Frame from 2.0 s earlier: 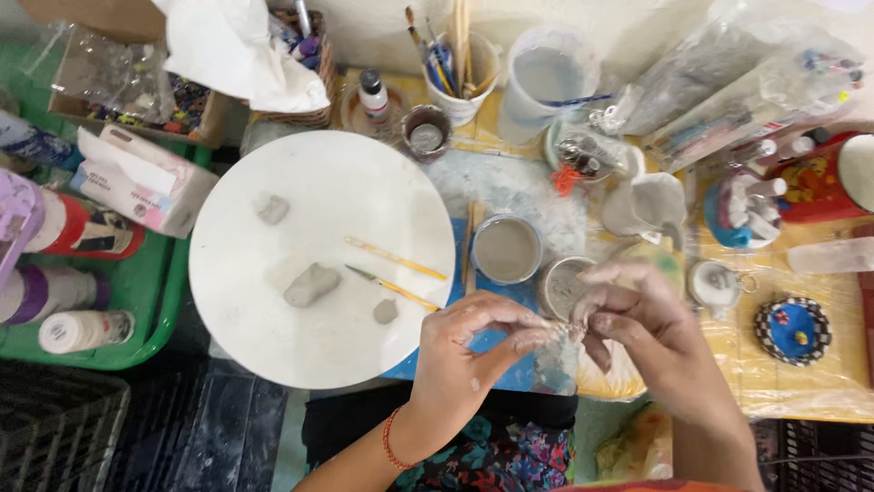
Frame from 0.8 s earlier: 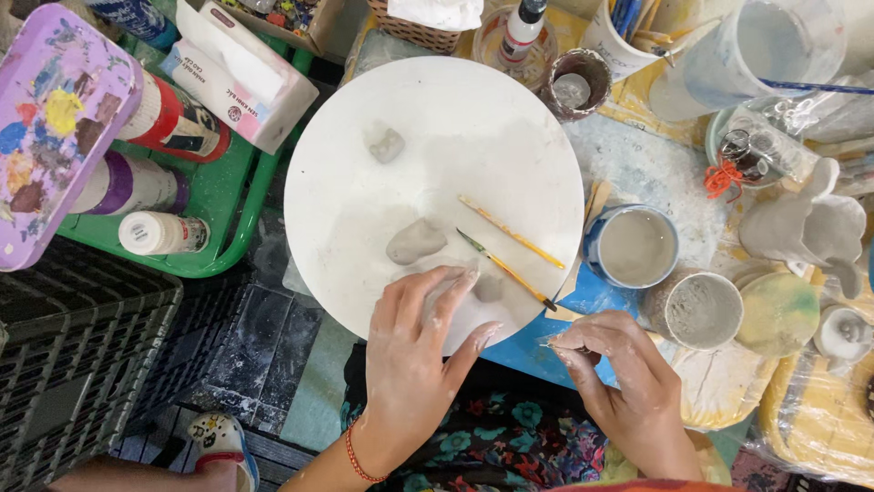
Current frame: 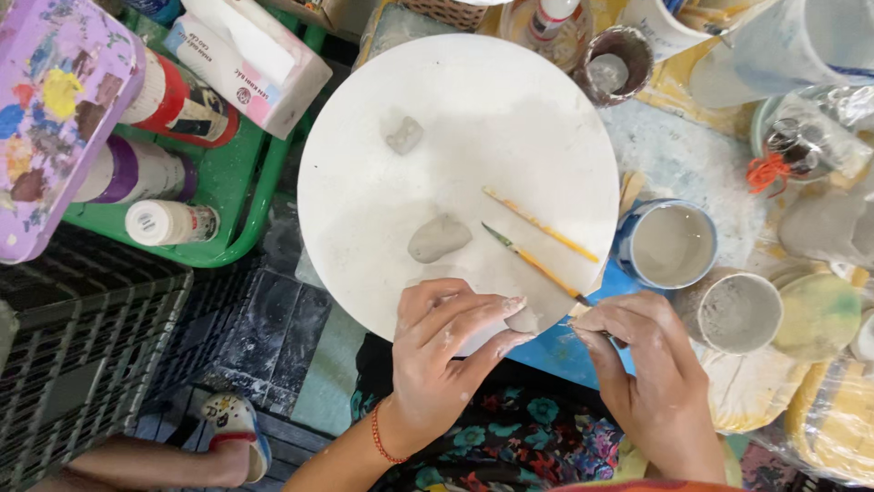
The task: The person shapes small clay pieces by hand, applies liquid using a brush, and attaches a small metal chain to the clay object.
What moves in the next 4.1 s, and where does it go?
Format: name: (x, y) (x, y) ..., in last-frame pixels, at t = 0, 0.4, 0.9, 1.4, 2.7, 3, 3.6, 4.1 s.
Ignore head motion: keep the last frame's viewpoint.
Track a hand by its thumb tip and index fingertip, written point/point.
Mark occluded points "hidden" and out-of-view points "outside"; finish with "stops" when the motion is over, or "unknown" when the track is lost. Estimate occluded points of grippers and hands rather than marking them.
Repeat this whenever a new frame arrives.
small grey clay piece: (520, 320) (525, 323) (528, 324) (531, 326) (534, 330) stops
left hand: (522, 338)/(511, 299) (528, 342)/(515, 302) (533, 344)/(519, 302) (533, 346)/(521, 307) (535, 348)/(526, 308) stops
right hand: (583, 329)/(598, 313) (569, 335)/(584, 321) (569, 335)/(583, 318) (569, 334)/(583, 319) (566, 332)/(582, 315) (565, 334)/(582, 319) (572, 335)/(598, 320) (567, 339)/(589, 322)

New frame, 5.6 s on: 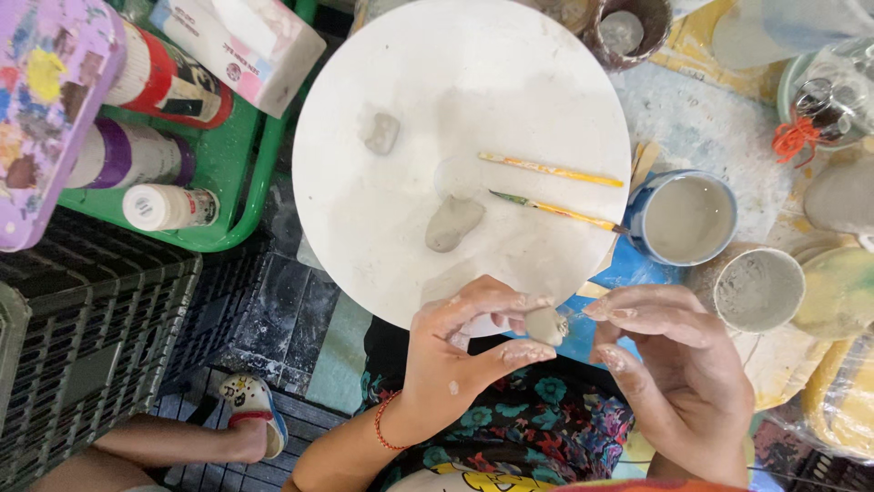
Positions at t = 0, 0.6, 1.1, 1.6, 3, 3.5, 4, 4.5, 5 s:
small grey clay piece: (544, 325) (643, 357) (739, 398) outside outside outside outside outside outside
metal keychain with ring: (563, 327) (668, 354) (776, 403) hidden outside outside outside outside outside
left hand: (543, 358)/(537, 301) (658, 396)/(667, 348) (711, 420)/(796, 402) outside outside outside outside outside outside
right hand: (611, 354)/(633, 316) (640, 346)/(652, 317) (731, 407)/(737, 378) outside outside outside outside outside outside

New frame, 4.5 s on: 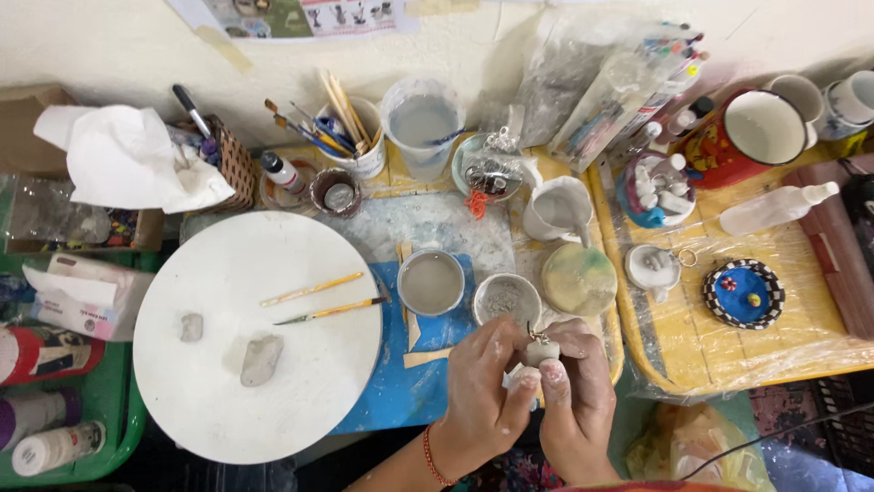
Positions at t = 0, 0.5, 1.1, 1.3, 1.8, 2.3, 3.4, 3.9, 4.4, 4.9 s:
small grey clay piece: (541, 353) (523, 364) (537, 390) (525, 411) (507, 412) (504, 416) stops
metal keychain with ring: (535, 333) (519, 344) (534, 342) (527, 374) (495, 377) (494, 386) stops
left hand: (541, 367)/(529, 351) (522, 367)/(518, 367) (519, 399)/(526, 355) (505, 430)/(522, 386) (494, 419)/(502, 389) (486, 420)/(501, 393) (486, 426)/(502, 388) (483, 432)/(503, 400) (474, 425)/(503, 401) (480, 434)/(500, 400)
right hand: (548, 363)/(545, 347) (537, 366)/(525, 356) (552, 386)/(542, 384) (534, 413)/(529, 412) (522, 414)/(517, 407) (510, 422)/(507, 412) (515, 414)/(508, 403) (511, 415)/(507, 428) (506, 433)/(499, 432) (508, 420)/(494, 426)

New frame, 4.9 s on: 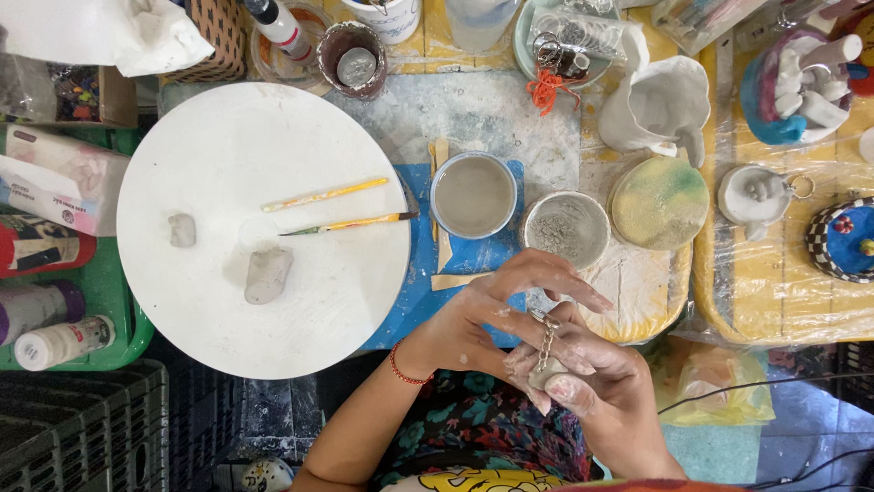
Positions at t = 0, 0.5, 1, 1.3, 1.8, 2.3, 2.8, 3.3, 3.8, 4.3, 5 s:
small grey clay piece: (548, 376) (537, 358) (548, 357) (547, 362) (547, 366) (550, 364) (550, 360) (520, 348) (484, 356) (483, 351) (490, 359)
metal keychain with ring: (546, 343) (537, 324) (547, 325) (549, 326) (550, 330) (550, 327) (548, 325) (515, 317) (480, 323) (475, 319) (481, 327)
left hand: (527, 403)/(558, 366) (520, 393)/(556, 353) (535, 390)/(552, 358) (533, 382)/(560, 357) (535, 384)/(560, 361) (538, 390)/(569, 352) (536, 376)/(559, 355) (513, 385)/(542, 345) (482, 399)/(503, 352) (477, 391)/(505, 341) (481, 387)/(514, 338)
right hand: (559, 381)/(534, 375) (597, 369)/(560, 344) (557, 377)/(532, 348) (545, 378)/(521, 344) (548, 371)/(509, 356) (568, 364)/(533, 374) (550, 367)/(520, 352) (618, 319)/(585, 312) (487, 236)/(475, 205) (529, 366)/(524, 330) (520, 443)/(512, 350)

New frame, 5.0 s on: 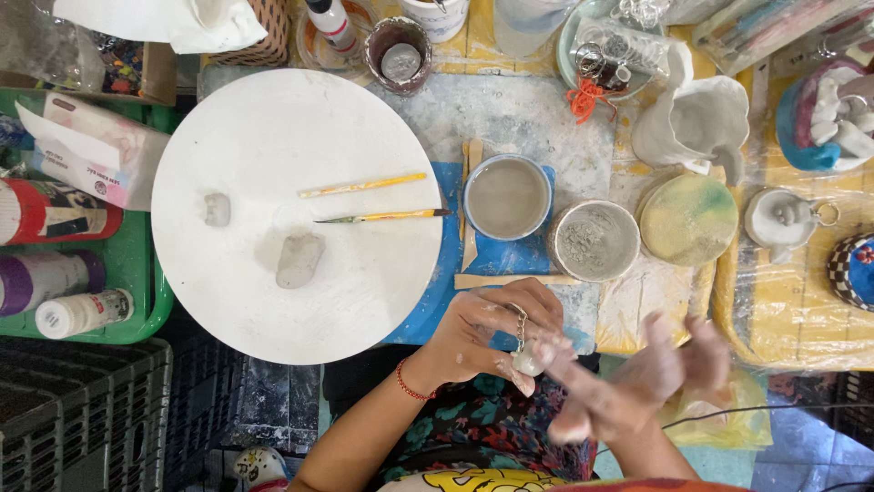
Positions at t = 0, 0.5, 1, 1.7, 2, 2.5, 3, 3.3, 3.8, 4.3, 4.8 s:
small grey clay piece: (529, 359) (528, 354) (545, 387) (548, 390) (546, 379) (549, 369) (550, 377) (549, 371) (566, 362) (599, 340) (572, 375)
metal keychain with ring: (520, 327) (520, 324) (532, 347) (536, 346) (536, 340) (541, 335) (542, 341) (542, 336) (552, 324) (567, 316) (558, 333)
left hand: (519, 387)/(553, 341) (524, 394)/(563, 343) (528, 414)/(563, 376) (537, 400)/(566, 372) (533, 407)/(564, 367) (536, 407)/(576, 363) (538, 407)/(574, 368) (539, 406)/(578, 362) (575, 397)/(586, 348) (580, 368)/(587, 311) (553, 402)/(582, 362)
right hand: (554, 445)/(547, 353) (522, 417)/(541, 358) (565, 396)/(547, 377) (551, 396)/(532, 387) (564, 377)/(548, 380) (575, 361)/(578, 366) (562, 382)/(548, 377) (576, 370)/(569, 371) (555, 372)/(587, 363) (591, 353)/(589, 334) (578, 389)/(569, 364)

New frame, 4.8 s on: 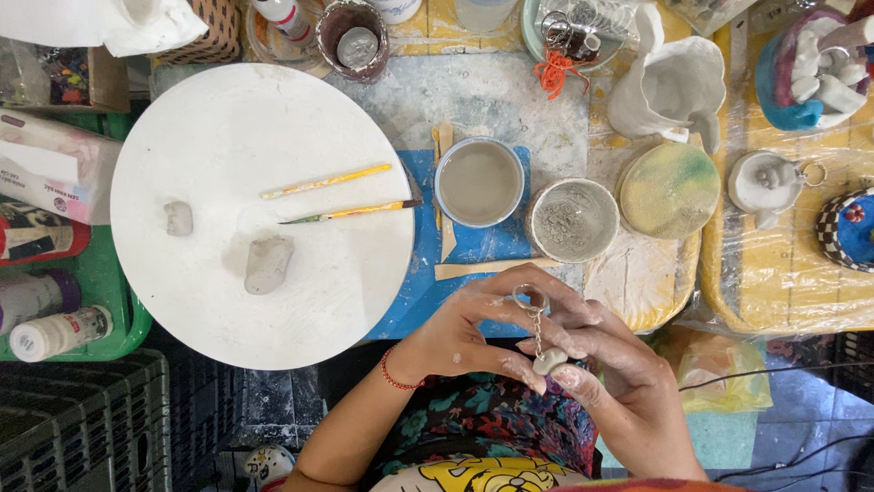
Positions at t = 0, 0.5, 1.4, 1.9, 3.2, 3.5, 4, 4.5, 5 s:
small grey clay piece: (550, 361) (550, 370) (538, 384) (540, 376) (533, 374) (536, 373) stops
metal keychain with ring: (535, 318) (536, 333) (518, 339) (517, 333) (495, 348) (497, 348) (500, 349) (501, 350) (510, 349)
left hand: (530, 390)/(557, 348) (528, 398)/(566, 360) (525, 405)/(557, 379) (536, 401)/(558, 375) (523, 405)/(547, 367) (528, 398)/(551, 361) (532, 403)/(554, 362) (532, 397)/(554, 365) (539, 399)/(559, 360)
right hand: (559, 374)/(550, 350) (545, 386)/(551, 361) (548, 393)/(545, 380) (547, 399)/(561, 366) (548, 382)/(547, 359) (546, 378)/(541, 366) (555, 380)/(544, 366) (541, 383)/(536, 367) (548, 382)/(538, 362)

